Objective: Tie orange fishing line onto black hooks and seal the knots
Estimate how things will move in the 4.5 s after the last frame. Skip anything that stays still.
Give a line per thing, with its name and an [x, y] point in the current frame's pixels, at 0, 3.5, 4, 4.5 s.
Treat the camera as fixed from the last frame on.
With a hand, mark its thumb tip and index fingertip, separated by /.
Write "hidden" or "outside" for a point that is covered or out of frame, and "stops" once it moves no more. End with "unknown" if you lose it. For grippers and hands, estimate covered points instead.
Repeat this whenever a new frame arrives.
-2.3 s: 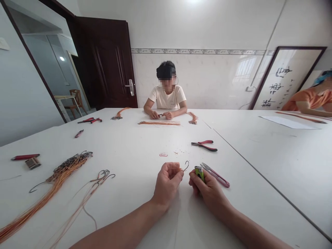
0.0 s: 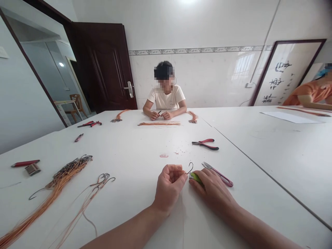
black hook with orange line: [190, 168] [285, 143] [251, 144] hidden
left hand: [187, 174]/[182, 169] [213, 209]/[211, 208] unknown
right hand: [193, 178]/[195, 182] [295, 145]/[296, 147] [256, 140]/[255, 144] [219, 149]/[219, 146]

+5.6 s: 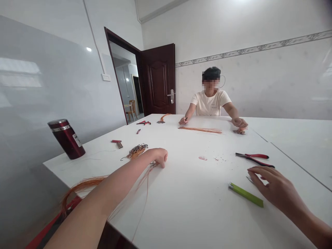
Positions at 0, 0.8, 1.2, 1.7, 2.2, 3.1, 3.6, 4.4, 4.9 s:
black hook with orange line: hidden [176, 153] [229, 164] [238, 166] [235, 164] [235, 166] [224, 158] [232, 164] [231, 165]
pink thread snips: [251, 180] [251, 180] [251, 180] [251, 180] [251, 180] [251, 180] [251, 180] [250, 168] [244, 167]
left hand: [167, 163]/[165, 162] [179, 150]/[179, 145] [230, 158]/[226, 149] [243, 171]/[235, 163] [234, 169]/[227, 163] [234, 170]/[227, 164] [224, 165]/[218, 160] [231, 169]/[226, 164] [232, 169]/[227, 164]
right hand: [251, 175]/[250, 173] [246, 174]/[242, 173] [234, 169]/[227, 163] [242, 163]/[237, 169] [235, 170]/[233, 174] [237, 169]/[235, 175] [259, 172]/[262, 178] [239, 167]/[238, 167] [238, 168]/[236, 174]

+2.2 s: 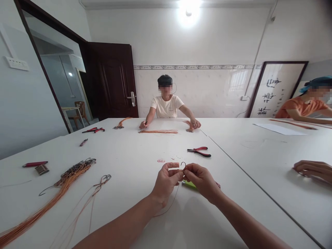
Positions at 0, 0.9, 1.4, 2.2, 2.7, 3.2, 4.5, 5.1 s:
black hook with orange line: [184, 166] [185, 168] [177, 162] [183, 166] [182, 168] [179, 165] [180, 167] [178, 164]
pink thread snips: [218, 185] [218, 185] [218, 185] [195, 167] [191, 167] [187, 172] stops
left hand: [183, 172]/[179, 166] [184, 173]/[179, 167] [176, 169]/[172, 165] [182, 172]/[178, 168] [182, 172]/[179, 167] [180, 170]/[177, 164] [181, 173]/[176, 165] [180, 170]/[175, 163]
right hand: [185, 172]/[184, 176] [186, 171]/[186, 177] [203, 168]/[205, 171] [188, 168]/[188, 168] [187, 169]/[187, 175] [185, 175]/[182, 174] [185, 176]/[184, 183] [183, 176]/[182, 182]

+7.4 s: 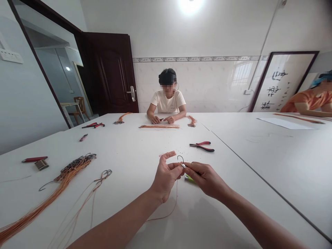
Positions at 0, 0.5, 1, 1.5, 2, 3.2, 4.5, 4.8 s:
black hook with orange line: [182, 160] [185, 158] [183, 157] [185, 159] [185, 158] [191, 159] [189, 162] [188, 162]
pink thread snips: [185, 166] [197, 164] [194, 161] [189, 167] [187, 166] [199, 161] hidden hidden
left hand: [185, 167]/[175, 155] [186, 164]/[177, 154] [184, 164]/[178, 156] [185, 166]/[179, 156] [186, 166]/[180, 155] [190, 166]/[182, 157] [191, 171]/[183, 162] [188, 169]/[181, 161]
right hand: [187, 169]/[184, 176] [189, 166]/[185, 166] [192, 164]/[192, 166] [189, 172]/[186, 173] [190, 171]/[183, 166] [194, 164]/[195, 171] [191, 164]/[190, 170] [189, 167]/[189, 173]

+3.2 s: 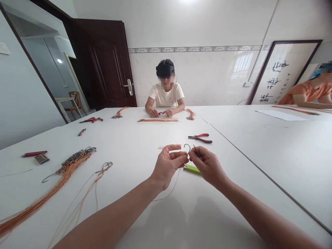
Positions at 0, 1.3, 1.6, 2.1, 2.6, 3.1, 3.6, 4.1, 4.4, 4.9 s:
green lighter: [192, 169] [192, 169] [192, 169] [191, 168] [194, 155] [198, 157] [204, 152] [201, 160] [200, 161] [198, 155]
black hook with orange line: [188, 149] [187, 152] [186, 152] [182, 149] [183, 149] [186, 151] [190, 154] [193, 162] [187, 152] [186, 151]
pink thread snips: [196, 151] hidden hidden [217, 166] stops
left hand: [188, 155]/[180, 147] [188, 159]/[181, 152] [186, 158]/[179, 151] [181, 156]/[175, 149] [182, 156]/[176, 151] [186, 157]/[179, 151] [188, 162]/[182, 148] [194, 168]/[188, 150] [187, 159]/[179, 148] [186, 159]/[180, 151]
right hand: [192, 154]/[192, 160] [188, 153]/[187, 160] [187, 156]/[187, 162] [190, 170]/[190, 170] [195, 159]/[193, 160] [186, 156]/[188, 160] [192, 150]/[192, 153] [193, 149]/[192, 154] [191, 156]/[189, 155] [187, 154]/[190, 162]

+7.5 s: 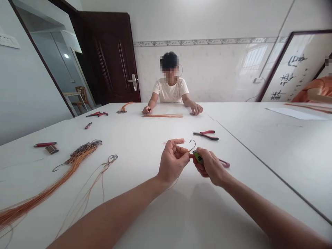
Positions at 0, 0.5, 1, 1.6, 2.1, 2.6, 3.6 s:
black hook with orange line: [193, 145] [188, 141] [189, 143] [191, 145] [192, 145] [193, 146] [190, 146]
right hand: [198, 149]/[198, 162] [199, 145]/[192, 155] [194, 149]/[189, 154] [197, 145]/[192, 160] [195, 148]/[196, 165] [196, 151]/[197, 164] [191, 156]/[187, 153]

